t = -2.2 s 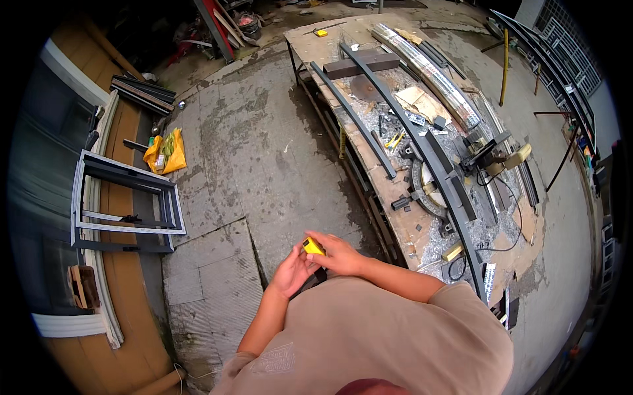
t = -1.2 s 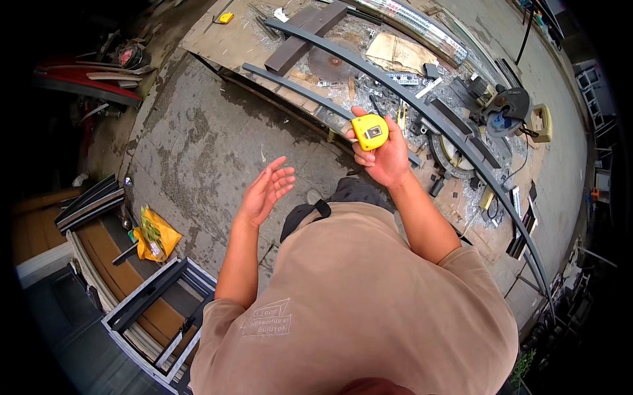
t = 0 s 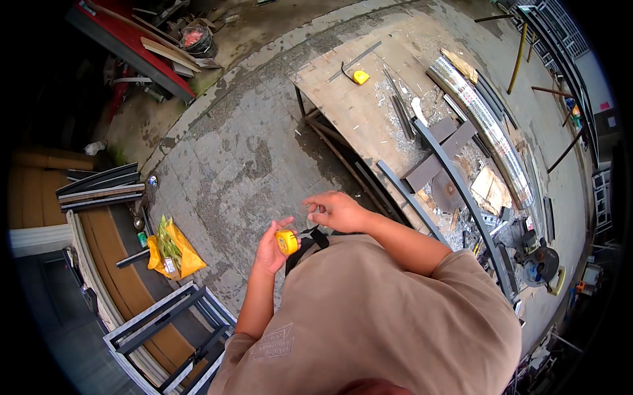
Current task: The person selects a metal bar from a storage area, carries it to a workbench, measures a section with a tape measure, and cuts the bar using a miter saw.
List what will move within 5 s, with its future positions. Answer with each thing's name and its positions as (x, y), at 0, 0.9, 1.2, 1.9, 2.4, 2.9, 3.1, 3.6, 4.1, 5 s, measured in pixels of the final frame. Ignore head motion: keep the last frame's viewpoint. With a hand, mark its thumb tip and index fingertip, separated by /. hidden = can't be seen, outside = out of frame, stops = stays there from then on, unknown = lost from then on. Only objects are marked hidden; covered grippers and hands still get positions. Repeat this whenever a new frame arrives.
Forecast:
yellow tape measure: (287, 241) (206, 155) (191, 137) (235, 62) (251, 35) outside outside outside outside outside
yellow tape measure with black strap: (361, 77) (361, 78) (374, 86) outside outside outside outside outside hidden hidden
left hand: (270, 221)/(289, 218) (208, 173)/(211, 178) (193, 110)/(194, 114) (241, 35)/(239, 40) (258, 12)/(254, 17) outside outside outside outside outside
right hand: (313, 219)/(306, 203) (357, 89)/(373, 88) (372, 94)/(386, 101) outside outside outside/(347, 4) outside outside outside outside

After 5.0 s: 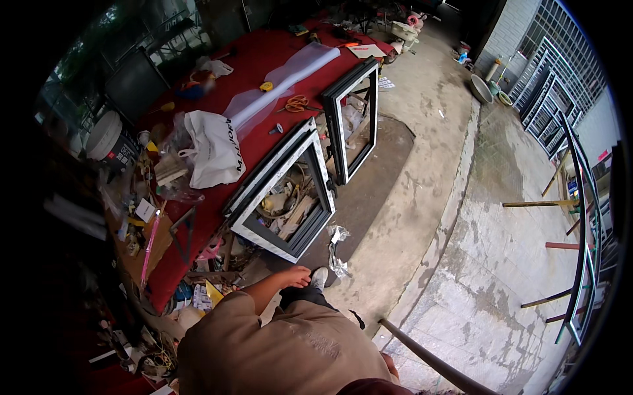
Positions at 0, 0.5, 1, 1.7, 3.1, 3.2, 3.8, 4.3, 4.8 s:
left hand: (310, 272)/(310, 273) (301, 292)/(300, 292) (336, 291)/(335, 292) (380, 332)/(377, 330) outside outside outside outside outside
right hand: (375, 349)/(371, 353) (374, 368)/(363, 373) outside outside outside outside outside outside unknown

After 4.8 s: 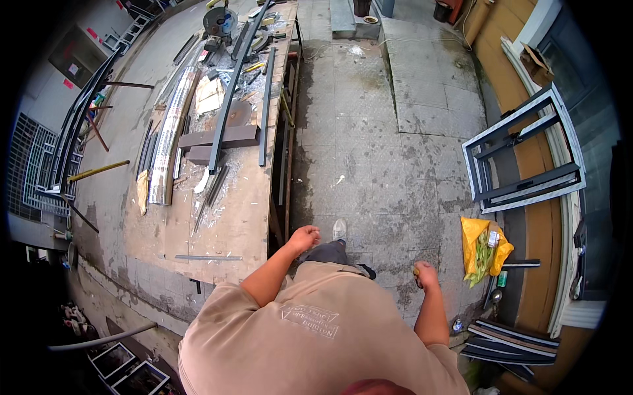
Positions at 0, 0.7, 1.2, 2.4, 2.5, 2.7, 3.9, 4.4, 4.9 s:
yellow tape measure with black strap: (417, 275) (401, 158) (382, 92) hidden hidden hidden (278, 36) (278, 29) (278, 29)
long gray metal bar: (237, 69) (237, 69) (237, 69) (252, 56) (253, 51) (250, 51) (263, 34) (266, 46) (270, 40)
left hand: (318, 231)/(320, 229) (299, 178)/(300, 180) (227, 194)/(218, 203) (236, 128)/(223, 131) (237, 122)/(224, 124) (237, 103)/(225, 104) (247, 58)/(232, 59) (248, 50)/(235, 58) (246, 41)/(240, 55)
right hand: (415, 264)/(414, 267) (426, 189)/(428, 197) (374, 89)/(375, 93) (339, 48)/(344, 53) (338, 45)/(342, 50) (329, 39)/(334, 43) (280, 37)/(275, 36) (260, 20)/(250, 19) (259, 22)/(252, 22)

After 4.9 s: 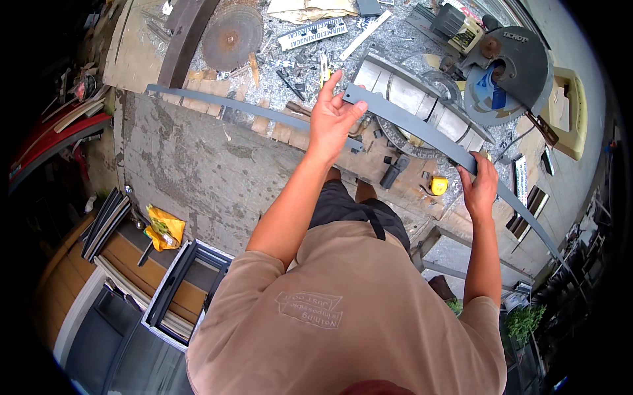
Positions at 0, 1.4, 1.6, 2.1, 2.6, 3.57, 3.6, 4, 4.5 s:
long gray metal bar: (461, 156) (480, 147) (481, 144) (468, 159) (493, 185) (507, 183) (502, 180) (494, 173) (498, 167)
left hand: (366, 105)/(342, 75) (394, 110)/(376, 88) (388, 105)/(372, 83) (352, 100)/(340, 85) (337, 87)/(327, 77) (397, 91)/(387, 80) (401, 92)/(390, 80) (406, 108)/(398, 98) (414, 109)/(410, 99)
right hand: (461, 168)/(474, 154) (483, 191)/(485, 185) (479, 180)/(485, 173) (456, 164)/(464, 150) (444, 160)/(458, 151) (475, 161)/(487, 157) (476, 163)/(488, 159) (477, 166)/(487, 158) (484, 160)/(493, 153)

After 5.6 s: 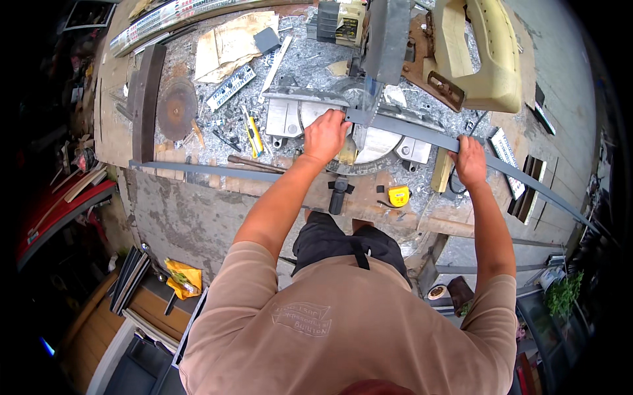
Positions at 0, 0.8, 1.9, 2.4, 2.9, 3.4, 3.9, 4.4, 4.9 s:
long gray metal bar: (477, 155) (503, 165) (504, 166) (504, 169) (505, 169) (502, 167) (498, 164) (473, 154) (472, 153)
right hand: (452, 153)/(460, 141) (419, 135)/(435, 118) (414, 131)/(431, 118) (415, 131)/(433, 119) (415, 130)/(433, 120) (415, 129)/(431, 117) (418, 127)/(435, 115) stops

